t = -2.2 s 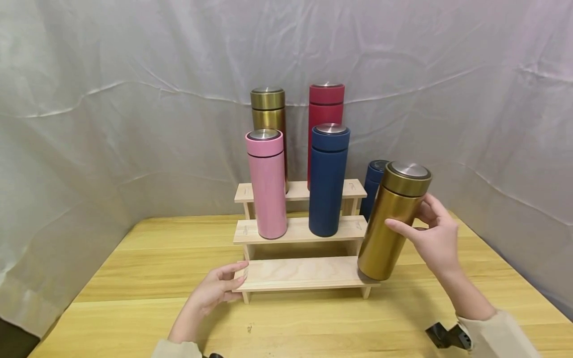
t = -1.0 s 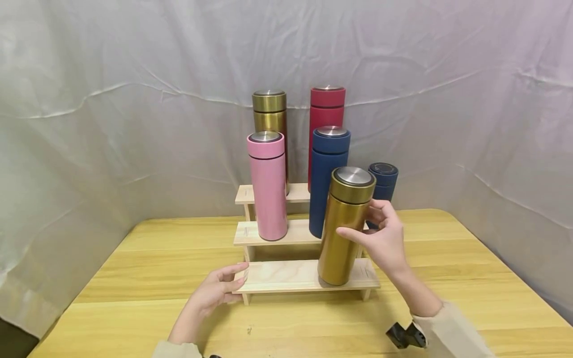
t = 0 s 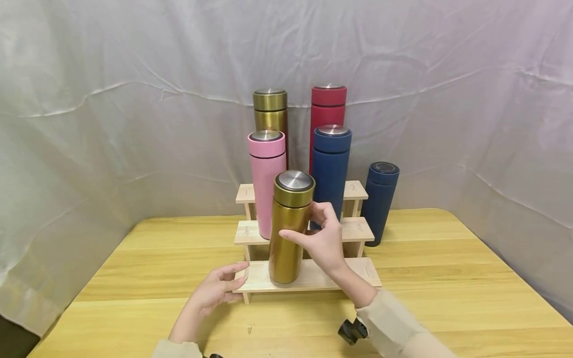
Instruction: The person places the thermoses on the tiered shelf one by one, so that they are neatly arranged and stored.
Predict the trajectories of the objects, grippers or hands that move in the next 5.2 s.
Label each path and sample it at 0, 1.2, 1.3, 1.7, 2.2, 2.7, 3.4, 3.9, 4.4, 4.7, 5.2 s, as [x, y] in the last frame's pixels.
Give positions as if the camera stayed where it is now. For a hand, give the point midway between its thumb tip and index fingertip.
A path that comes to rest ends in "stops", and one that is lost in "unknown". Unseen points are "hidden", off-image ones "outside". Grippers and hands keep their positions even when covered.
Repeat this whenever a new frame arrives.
gold metal thermos: [290, 229] [268, 232] stops
right hand: [296, 220] [272, 222] [272, 223] [273, 222] [285, 220] [311, 223] [347, 223] [373, 222] [383, 213] [386, 206] [388, 197]

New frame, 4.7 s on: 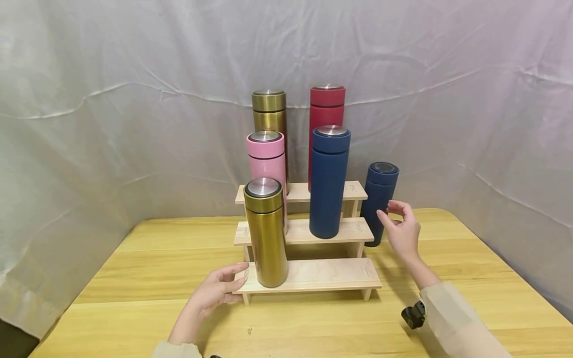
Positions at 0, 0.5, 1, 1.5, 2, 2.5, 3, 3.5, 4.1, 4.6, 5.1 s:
navy thermos with black top: [379, 203] [379, 203] [378, 203] [378, 203] [379, 204] [381, 207] [387, 210] [396, 210] [398, 213] [404, 211] [403, 215]
right hand: [386, 206] [387, 197] [384, 190] [380, 189] [382, 190] [384, 193] [390, 195] [401, 196] [402, 199] [408, 196] [408, 197]

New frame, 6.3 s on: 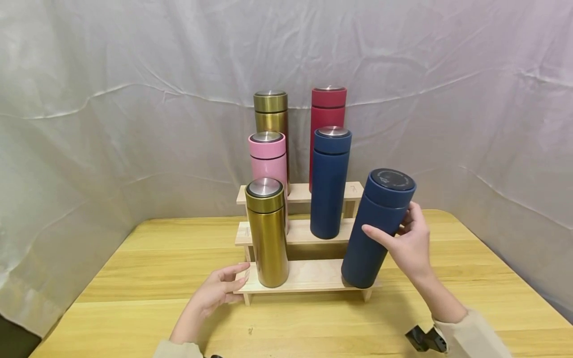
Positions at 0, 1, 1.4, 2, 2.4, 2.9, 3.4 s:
navy thermos with black top: [376, 230] [353, 236] [349, 236] [346, 235] [341, 234] stops
right hand: [381, 212] [356, 223] [350, 223] [346, 221] [342, 217] stops

